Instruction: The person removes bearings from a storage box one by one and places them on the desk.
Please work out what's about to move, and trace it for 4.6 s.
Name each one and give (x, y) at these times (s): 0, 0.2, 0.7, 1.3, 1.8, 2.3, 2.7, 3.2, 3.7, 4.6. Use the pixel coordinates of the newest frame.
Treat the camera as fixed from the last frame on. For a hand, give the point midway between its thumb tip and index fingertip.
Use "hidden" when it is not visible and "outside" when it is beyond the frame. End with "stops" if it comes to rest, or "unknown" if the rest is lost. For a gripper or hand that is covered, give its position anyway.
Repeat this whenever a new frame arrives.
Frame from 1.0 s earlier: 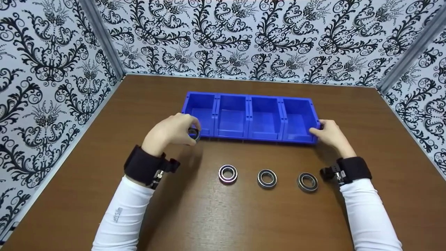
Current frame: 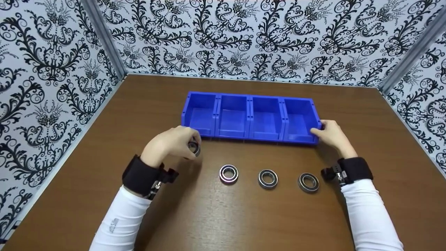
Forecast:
metal ball bearing with black seal: (193, 148) (193, 151) (193, 156) (192, 160) (193, 165) (192, 168) (192, 169) stops
left hand: (197, 153) (197, 155) (197, 161) (195, 166) (195, 171) (195, 173) stops

